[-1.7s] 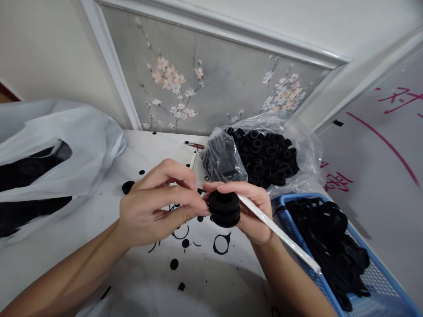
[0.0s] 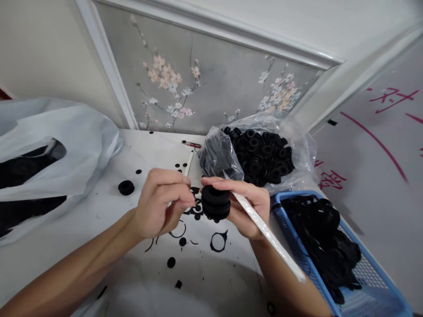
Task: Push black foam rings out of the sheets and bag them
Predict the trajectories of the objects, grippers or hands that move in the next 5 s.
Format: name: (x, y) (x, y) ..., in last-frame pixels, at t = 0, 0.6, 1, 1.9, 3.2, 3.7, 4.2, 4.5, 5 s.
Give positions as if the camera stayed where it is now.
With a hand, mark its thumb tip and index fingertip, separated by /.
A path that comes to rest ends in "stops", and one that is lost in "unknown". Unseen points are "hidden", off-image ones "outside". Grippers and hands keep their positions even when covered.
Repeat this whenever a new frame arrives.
long white craft knife: (266, 229) (267, 230) (270, 231) (268, 232) (282, 157) (219, 248) (172, 232) (176, 241) (199, 248)
stack of black foam rings: (215, 202) (216, 203) (216, 204) (212, 192) (262, 134) hidden hidden hidden hidden
single black foam ring: (126, 188) (126, 188) (126, 188) (129, 188) (254, 123) hidden hidden hidden hidden
bunch of black foam scraps: (196, 208) (196, 208) (196, 208) (196, 208) (196, 208) (185, 200) (162, 216) (160, 230) hidden
left hand: (199, 202)/(186, 208) (193, 196)/(205, 203) (198, 200)/(203, 205) (133, 191)/(136, 186) (254, 137)/(259, 129) (186, 175)/(184, 149) (160, 209)/(164, 213) (172, 231)/(178, 220) outside
right hand: (213, 210)/(212, 185) (214, 211)/(210, 186) (214, 211)/(209, 189) (211, 203)/(213, 181) (267, 137)/(264, 131) (192, 217)/(197, 213) (169, 223)/(179, 210) (176, 216)/(178, 218) unknown

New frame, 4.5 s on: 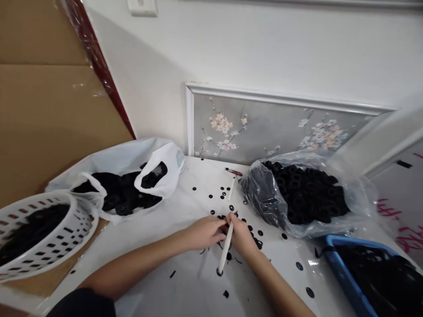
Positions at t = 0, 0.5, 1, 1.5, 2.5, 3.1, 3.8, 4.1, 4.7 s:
long white craft knife: (226, 247) (250, 255) (287, 268) (187, 222) (196, 263) (218, 256) (237, 250) (236, 250) (240, 245)
short black foam strip: hidden hidden hidden (151, 220) (227, 222) stops
black foam sheet piece: hidden hidden hidden hidden (122, 198) (173, 208) (224, 218) stops
left hand: (224, 236)/(229, 229) (130, 191)/(127, 182) (116, 165)/(118, 163) (131, 216)/(142, 207) (134, 205)/(122, 189) (192, 242)/(193, 219) (161, 208)/(151, 203) (161, 209)/(150, 203) (165, 205)/(159, 200)

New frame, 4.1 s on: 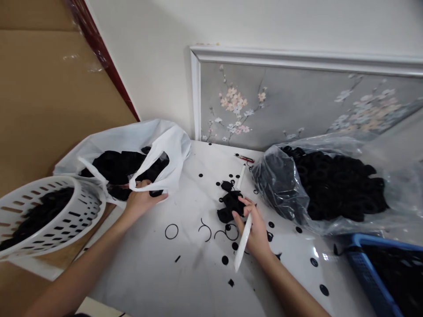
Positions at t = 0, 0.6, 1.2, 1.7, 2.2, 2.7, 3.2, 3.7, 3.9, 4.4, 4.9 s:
long white craft knife: (243, 240) (248, 236) (245, 234) (246, 232) (257, 241) (251, 248) (263, 268) (270, 226) (267, 228) (265, 252) (323, 251)
black foam sheet piece: (231, 207) (233, 206) (232, 206) (232, 204) (234, 204) (229, 210) (233, 238) stops
handful of small black foam pieces: (156, 192) (160, 192) (155, 193) (159, 212) (212, 187) (206, 190) stops
left hand: (165, 194)/(155, 188) (170, 190)/(164, 185) (164, 189)/(156, 188) (163, 211)/(152, 217) (220, 186)/(219, 183) (234, 224)/(235, 200) (228, 222)/(229, 224) (228, 234)/(232, 226) (228, 234)/(232, 227) (230, 236)/(233, 226) (232, 235)/(234, 225)
right hand: (236, 213)/(245, 218) (239, 209)/(248, 215) (235, 211)/(244, 214) (233, 211)/(244, 211) (250, 217)/(256, 221) (241, 208)/(249, 218) (245, 224)/(248, 228) (240, 231)/(238, 232) (239, 232)/(236, 232) (239, 237)/(234, 236) (268, 225)/(263, 220)

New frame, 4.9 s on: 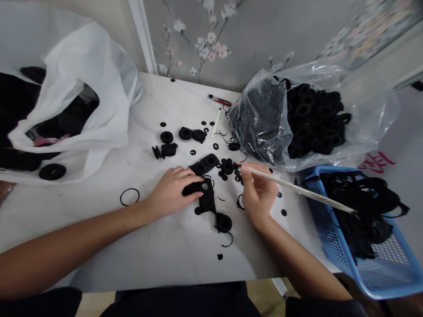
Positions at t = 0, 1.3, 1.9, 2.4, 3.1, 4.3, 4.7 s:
long white craft knife: (297, 188) (250, 249) (293, 206) (274, 177) (243, 180) (239, 161) (234, 163)
black foam sheet piece: (205, 195) (206, 198) (207, 195) (205, 172) (204, 173) (193, 173) (194, 170)
left hand: (202, 192)/(204, 181) (207, 208)/(209, 195) (208, 206)/(209, 196) (208, 180)/(208, 177) (203, 160)/(200, 164) (193, 194)/(192, 171) (189, 183)/(188, 185)
right hand: (241, 174)/(236, 169) (220, 208)/(208, 208) (250, 182)/(244, 178) (227, 173)/(223, 171) (212, 188)/(209, 191) (203, 181)/(200, 183) (197, 180)/(192, 181)

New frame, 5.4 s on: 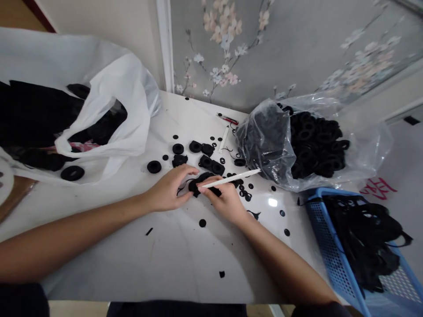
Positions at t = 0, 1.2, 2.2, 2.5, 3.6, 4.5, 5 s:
long white craft knife: (231, 179) (283, 184) (292, 196) (279, 198) (274, 192) (282, 211) (284, 182)
short black foam strip: (211, 165) (211, 165) (211, 165) (211, 165) (211, 165) (211, 165) (230, 177)
black foam sheet piece: (199, 185) (204, 184) (231, 189) (231, 185) (230, 188) (229, 190) (226, 199)
left hand: (192, 191)/(199, 175) (196, 194)/(202, 178) (229, 185)/(225, 190) (226, 180)/(228, 183) (226, 181)/(228, 184) (230, 196)/(229, 187) (235, 185)/(235, 173)
right hand: (200, 189)/(196, 187) (237, 167)/(230, 164) (249, 192)/(246, 188) (239, 195)/(236, 190) (238, 194)/(234, 191) (244, 191)/(234, 188) (248, 177)/(243, 175)

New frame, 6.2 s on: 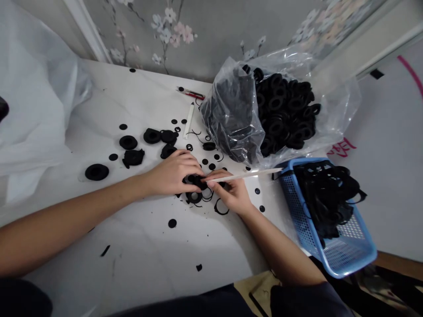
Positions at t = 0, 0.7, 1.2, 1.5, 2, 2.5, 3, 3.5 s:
long white craft knife: (243, 175) (268, 188) (266, 189) (227, 207) (246, 208) (277, 183) (252, 166) (253, 165)
cluster of small black foam rings: hidden hidden hidden hidden hidden (216, 160) (211, 170) (212, 171)
left hand: (201, 191)/(204, 179) (200, 189)/(208, 165) (204, 187)/(200, 187) (205, 179)/(200, 182) (210, 153)/(210, 148) (210, 164)/(211, 156) (207, 173)/(210, 165) (207, 175)/(210, 167)
right hand: (208, 183)/(203, 183) (222, 176)/(215, 173) (223, 176)/(219, 168) (199, 190)/(206, 180) (224, 178)/(218, 169) (227, 169)/(222, 163) (219, 171)/(214, 171) (220, 171)/(215, 171)

